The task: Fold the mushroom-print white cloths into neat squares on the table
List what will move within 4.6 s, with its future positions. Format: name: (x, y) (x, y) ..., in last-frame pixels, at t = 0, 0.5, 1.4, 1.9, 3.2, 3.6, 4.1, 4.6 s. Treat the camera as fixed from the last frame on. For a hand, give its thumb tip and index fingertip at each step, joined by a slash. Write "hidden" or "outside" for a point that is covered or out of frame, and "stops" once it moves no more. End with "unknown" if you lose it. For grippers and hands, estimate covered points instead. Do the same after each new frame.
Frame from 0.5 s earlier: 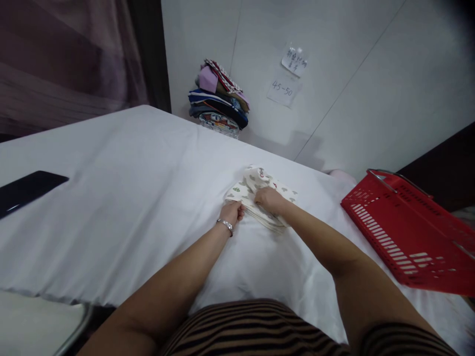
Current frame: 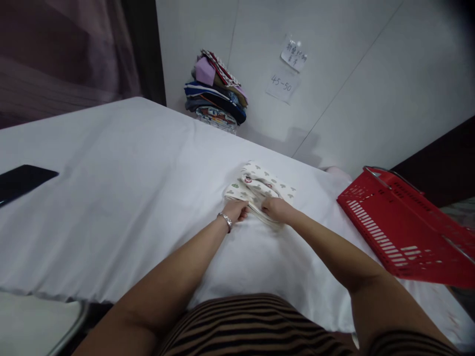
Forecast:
left hand: (248, 201)/(248, 205) (270, 216)/(270, 216) (265, 218)/(265, 219) (263, 216)/(264, 218) (264, 217)/(262, 218) (265, 217)/(263, 219) (238, 204)/(241, 202) (226, 194)/(230, 194)
right hand: (264, 210)/(263, 213) (273, 209)/(273, 211) (275, 211)/(273, 209) (274, 211)/(274, 214) (272, 221)/(269, 220) stops

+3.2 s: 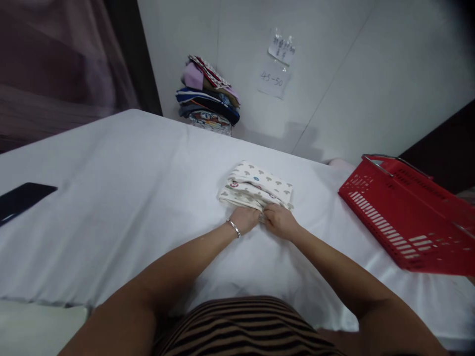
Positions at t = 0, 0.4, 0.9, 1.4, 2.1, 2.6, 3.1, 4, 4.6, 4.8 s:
left hand: (257, 216)/(257, 217) (258, 216)/(257, 218) (230, 205)/(234, 203) (219, 196)/(224, 195) (249, 208)/(248, 210) (256, 206)/(260, 207) (258, 206)/(259, 198) (240, 213)/(243, 201) (224, 188)/(225, 181) (218, 188)/(220, 184)
right hand: (266, 220)/(264, 219) (264, 217)/(263, 219) (263, 217)/(261, 218) (265, 219)/(262, 219) (264, 217)/(263, 219) (275, 207)/(273, 192) (278, 199)/(274, 186) (271, 210)/(266, 197) (270, 218)/(268, 200) (274, 219)/(268, 206)

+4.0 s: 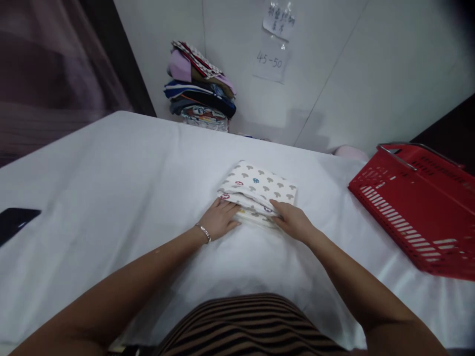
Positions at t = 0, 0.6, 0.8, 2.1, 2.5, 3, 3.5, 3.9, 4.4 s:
mushroom-print white cloth: (258, 191) (256, 192) (255, 193) (259, 194) (260, 193) (260, 193) (260, 193) (261, 193) (256, 200)
left hand: (240, 223)/(243, 208) (221, 196)/(222, 187) (215, 195)/(217, 191) (224, 213)/(233, 200) (225, 210)/(232, 201) (245, 184)/(244, 172) (244, 184)/(243, 173) (236, 174)/(228, 170) (232, 184)/(223, 187)
right hand: (274, 218)/(268, 202) (274, 226)/(270, 208) (278, 228)/(271, 214) (283, 237)/(274, 230) (234, 232)/(234, 203) (235, 242)/(235, 212) (265, 194)/(272, 183) (277, 193)/(286, 184) (280, 196)/(287, 179)

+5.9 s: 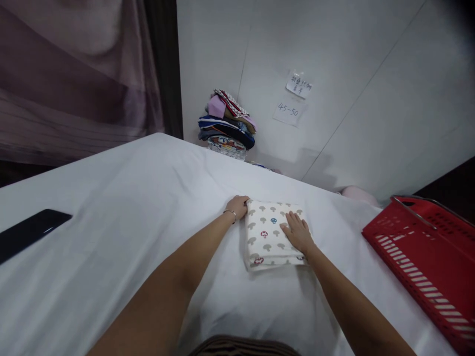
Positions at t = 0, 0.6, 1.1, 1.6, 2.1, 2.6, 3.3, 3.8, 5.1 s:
mushroom-print white cloth: (274, 232) (271, 229) (274, 232) (288, 237) (288, 235) (292, 232) (283, 230) (279, 232) (283, 230)
left hand: (246, 207)/(251, 202) (242, 205)/(245, 196) (243, 207)/(242, 201) (247, 247)/(245, 247) (259, 254)/(258, 250) (268, 254)/(270, 252) (268, 246)/(265, 253) (262, 222)/(255, 208) unknown
right hand: (283, 226)/(286, 215) (283, 227)/(283, 216) (283, 226)/(283, 216) (260, 255)/(254, 235) (282, 251)/(273, 245) (277, 258)/(271, 253) (292, 243)/(291, 231) (279, 212)/(284, 202) (307, 246)/(301, 235)

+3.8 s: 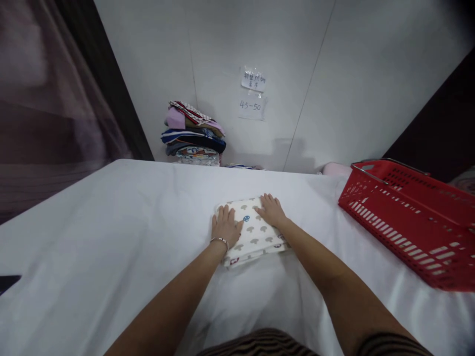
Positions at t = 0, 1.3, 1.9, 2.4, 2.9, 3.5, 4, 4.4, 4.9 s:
mushroom-print white cloth: (251, 228) (245, 222) stops
right hand: (255, 208)/(260, 196) (284, 232)/(278, 223) (284, 243)/(274, 238) (280, 249)/(271, 243) (267, 241)/(262, 238) (270, 255)/(263, 242) (279, 244)/(269, 238) (281, 248)/(270, 242) (276, 253)/(267, 240)

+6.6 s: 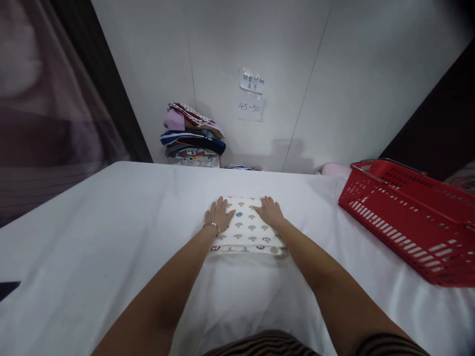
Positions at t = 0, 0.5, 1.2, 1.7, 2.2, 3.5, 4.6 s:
left hand: (234, 209)/(228, 200) (224, 215)/(213, 209) (215, 213)/(210, 206) (259, 252)/(258, 240) (267, 240)/(259, 232) (249, 217)/(245, 224) (239, 188)/(232, 182)
right hand: (255, 205)/(261, 197) (268, 216)/(273, 204) (279, 237)/(277, 231) (272, 226)/(272, 225) (267, 229)/(268, 230) (268, 226)/(267, 226) (272, 244)/(277, 225)

